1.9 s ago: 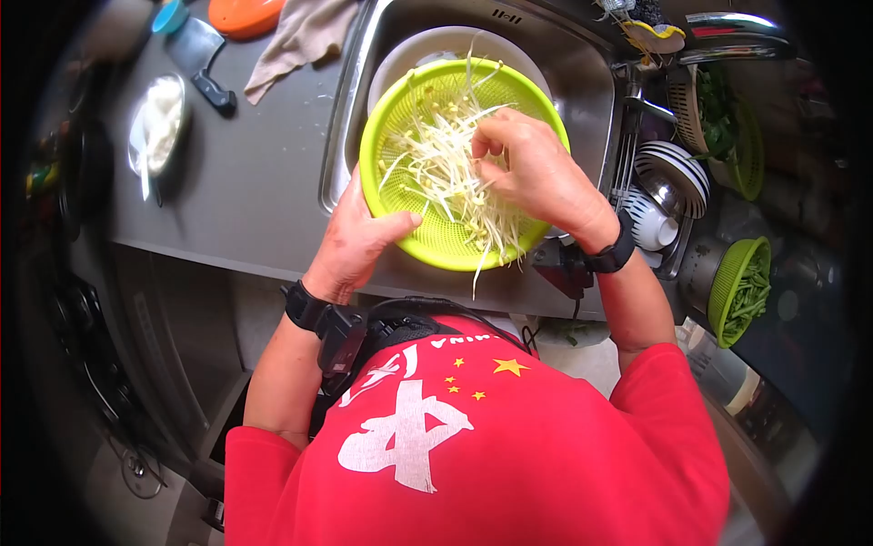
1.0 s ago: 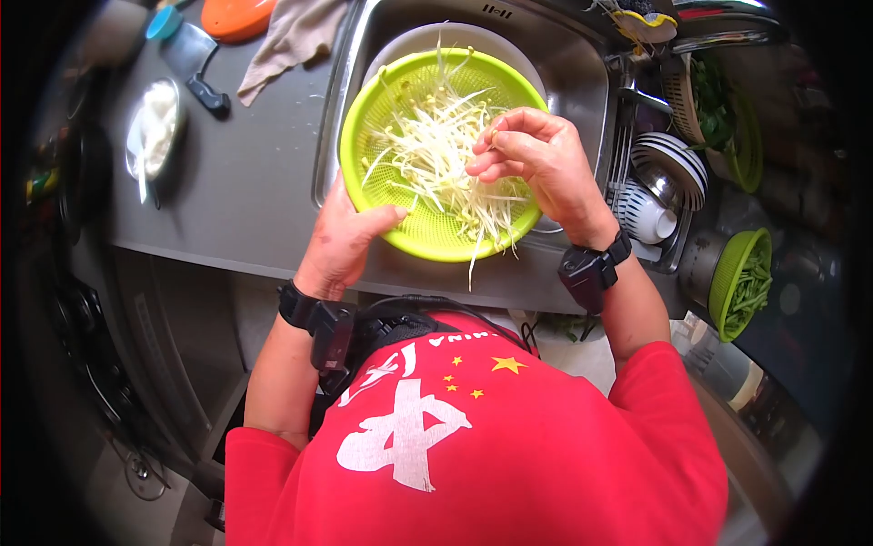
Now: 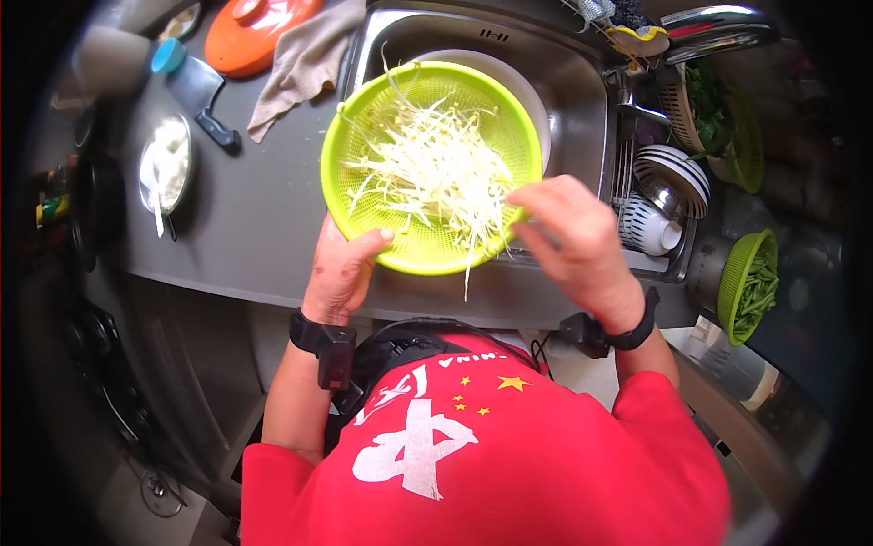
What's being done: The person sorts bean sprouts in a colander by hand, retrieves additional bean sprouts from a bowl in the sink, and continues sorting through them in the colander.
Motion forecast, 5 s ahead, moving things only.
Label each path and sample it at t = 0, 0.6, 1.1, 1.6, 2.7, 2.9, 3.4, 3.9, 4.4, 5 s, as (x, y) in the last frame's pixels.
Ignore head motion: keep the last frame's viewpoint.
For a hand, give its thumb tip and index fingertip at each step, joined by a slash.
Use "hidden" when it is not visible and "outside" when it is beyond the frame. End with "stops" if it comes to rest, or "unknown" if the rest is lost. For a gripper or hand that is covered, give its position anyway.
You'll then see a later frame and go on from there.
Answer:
lime green plastic colander: (431, 168) (433, 176) (449, 187) (453, 185) (462, 194) (463, 196) (460, 187) (450, 186) (440, 178) (461, 179)
left hand: (391, 232)/(383, 181) (400, 245)/(382, 188) (412, 253)/(388, 191) (413, 251)/(392, 189) (428, 253)/(407, 188) (432, 252)/(408, 188) (426, 247)/(403, 180) (421, 243)/(398, 181) (411, 238)/(401, 183) (407, 236)/(397, 192)
right hand: (526, 223)/(518, 201) (502, 142)/(500, 132) (500, 142)/(500, 141) (509, 144)/(503, 145) (435, 130)/(444, 128) (427, 138)/(437, 138) (431, 126)/(434, 131) (446, 132)/(440, 128) (510, 161)/(510, 125) (428, 258)/(411, 222)

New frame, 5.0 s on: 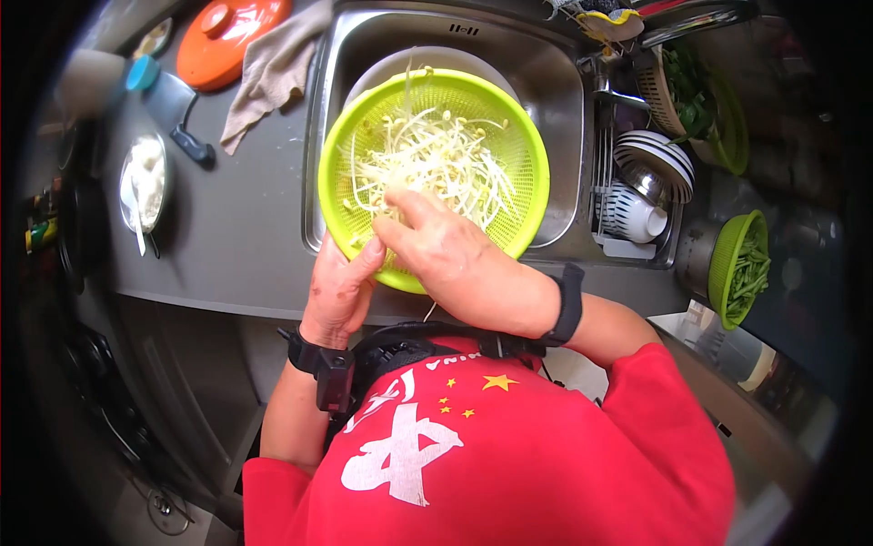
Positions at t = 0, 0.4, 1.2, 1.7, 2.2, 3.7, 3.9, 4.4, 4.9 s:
lime green plastic colander: (434, 179) (435, 178) (432, 178) (430, 177) (411, 178) (435, 188) (435, 191) (432, 190) (424, 180)
right hand: (404, 262)/(384, 227) (467, 163)/(466, 150) (495, 130)/(491, 126) (459, 191)/(458, 180) (469, 176)/(467, 169) (438, 194)/(419, 182) (440, 192)/(423, 185) (436, 189)/(438, 180) (482, 173)/(484, 165)

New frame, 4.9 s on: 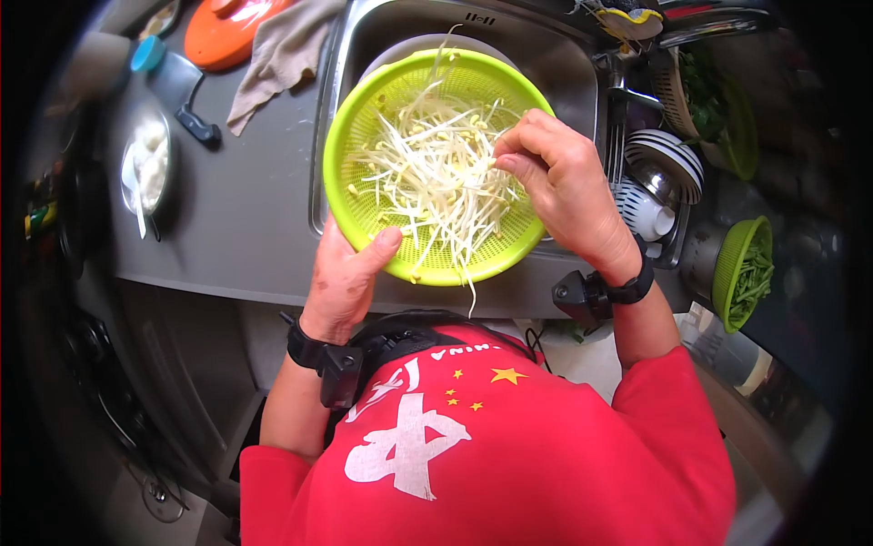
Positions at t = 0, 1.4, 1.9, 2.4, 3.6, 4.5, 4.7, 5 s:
lime green plastic colander: (441, 167) (422, 156) (426, 156) (434, 172) (448, 190) (432, 186) (421, 186) (418, 196)
left hand: (399, 230)/(378, 177) (370, 222)/(359, 180) (371, 224)/(363, 178) (403, 236)/(376, 178) (424, 254)/(387, 183) (385, 240)/(373, 189) (373, 240)/(365, 192) (388, 246)/(362, 185)
right hand: (502, 162)/(504, 154) (572, 172)/(565, 169) (570, 190)/(570, 180) (478, 146)/(478, 99) (477, 132)/(484, 129) (511, 137)/(511, 132) (559, 135)/(555, 126) (544, 145)/(536, 135)

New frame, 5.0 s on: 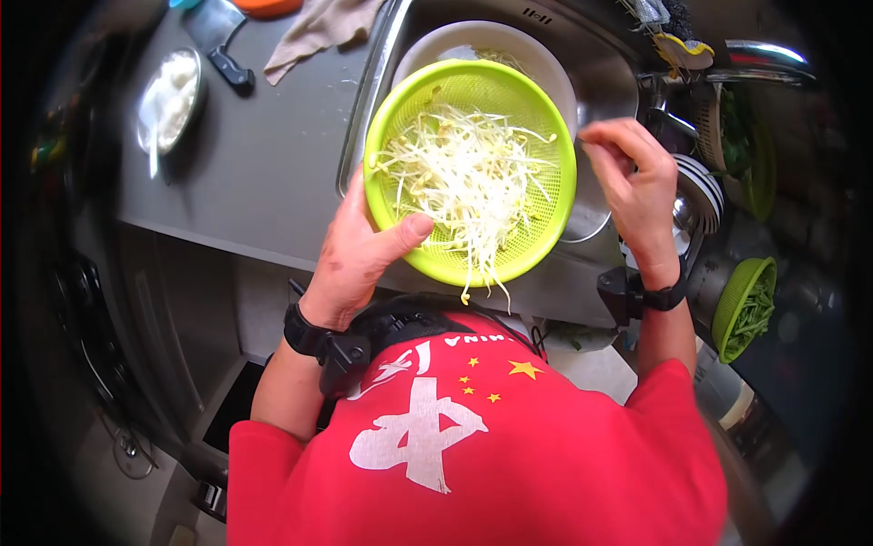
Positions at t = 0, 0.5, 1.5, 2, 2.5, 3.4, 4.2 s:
lime green plastic colander: (469, 173) (481, 187) (466, 174) (343, 144) (334, 142) (331, 137) (373, 134)
handful of white bean sprouts: hidden hidden hidden (488, 111) (481, 91) (488, 96) (520, 78)
left hand: (434, 218)/(407, 153) (453, 239)/(415, 152) (411, 226)/(394, 169) (289, 212)/(286, 180) (284, 208)/(280, 179) (283, 201)/(278, 173) (337, 184)/(313, 149)
right hand: (595, 149)/(590, 137) (494, 139)/(487, 130) (618, 114)/(604, 126) (523, 125)/(541, 91) (450, 145)/(456, 90) (471, 158)/(472, 95) (541, 111)/(540, 83)

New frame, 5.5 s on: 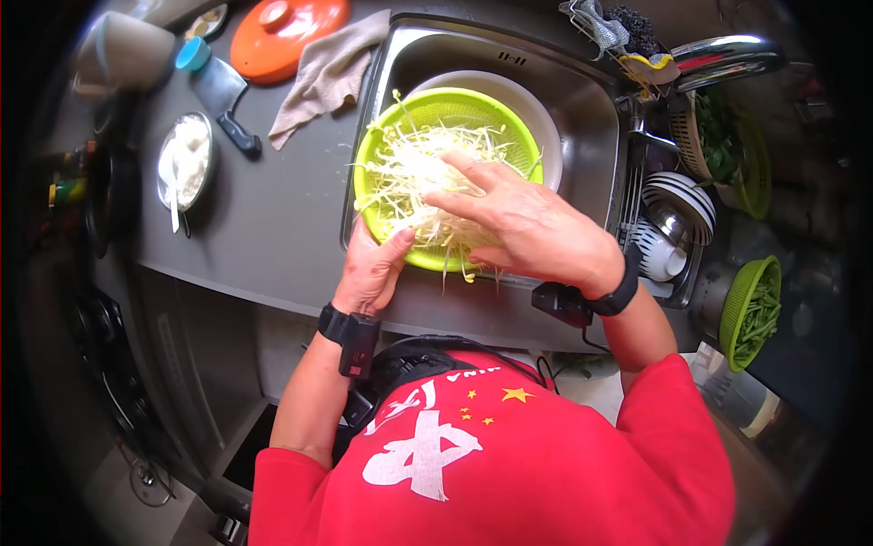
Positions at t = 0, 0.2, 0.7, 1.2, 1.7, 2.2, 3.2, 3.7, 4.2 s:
lime green plastic colander: (447, 179) (443, 181) (450, 188) (447, 182) (443, 177) (441, 183) (450, 184) (474, 203) (476, 210)
handful of white bean sprouts: (434, 177) (439, 187) (442, 199) (446, 189) (439, 179) (440, 180) (448, 180) (475, 183) (475, 185)
left hand: (414, 228)/(399, 185) (411, 232)/(395, 189) (417, 240)/(401, 192) (405, 229)/(396, 189) (403, 217)/(401, 184) (400, 223)/(397, 188) (418, 237)/(405, 187) (450, 256)/(422, 185) (453, 264)/(427, 190)
right hand: (480, 241)/(436, 195) (502, 205)/(480, 163) (471, 144)/(470, 140) (528, 123)/(518, 120) (504, 213)/(504, 175) (515, 182)/(507, 151) (529, 308)/(534, 290) (435, 251)/(434, 241) (440, 246)/(431, 240)

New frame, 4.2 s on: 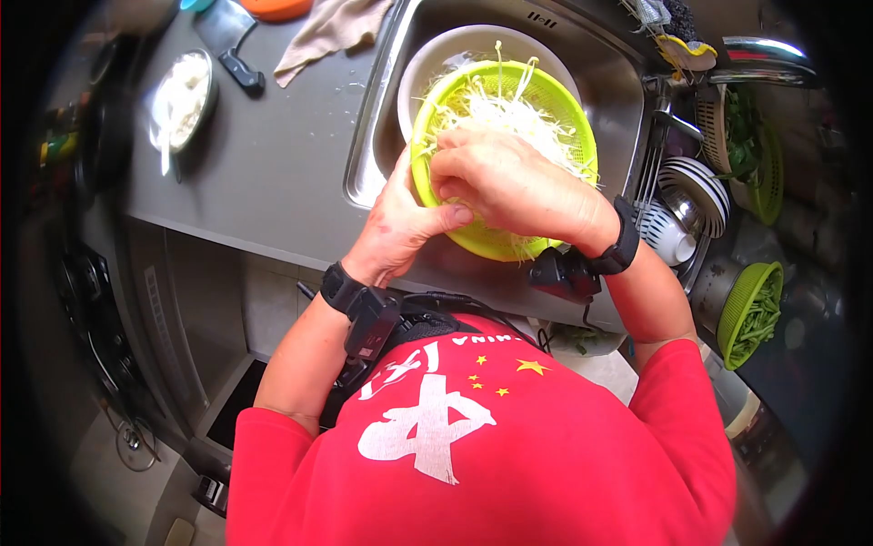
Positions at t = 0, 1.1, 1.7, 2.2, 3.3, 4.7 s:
lime green plastic colander: (503, 161) (490, 149) (487, 144) (485, 151) (489, 152) (465, 148)
handful of white bean sprouts: (507, 132) (472, 132) (483, 143) (481, 141) (479, 159) (464, 155)
left hand: (475, 215)/(449, 135) (455, 207)/(435, 133) (428, 214)/(413, 143) (429, 214)/(412, 151) (448, 215)/(427, 142) (402, 206)/(392, 150)
right hand: (461, 196)/(451, 188) (479, 163)/(467, 163) (632, 115)/(623, 87) (449, 220)/(450, 149) (540, 113)/(540, 113) (598, 163)/(597, 152)

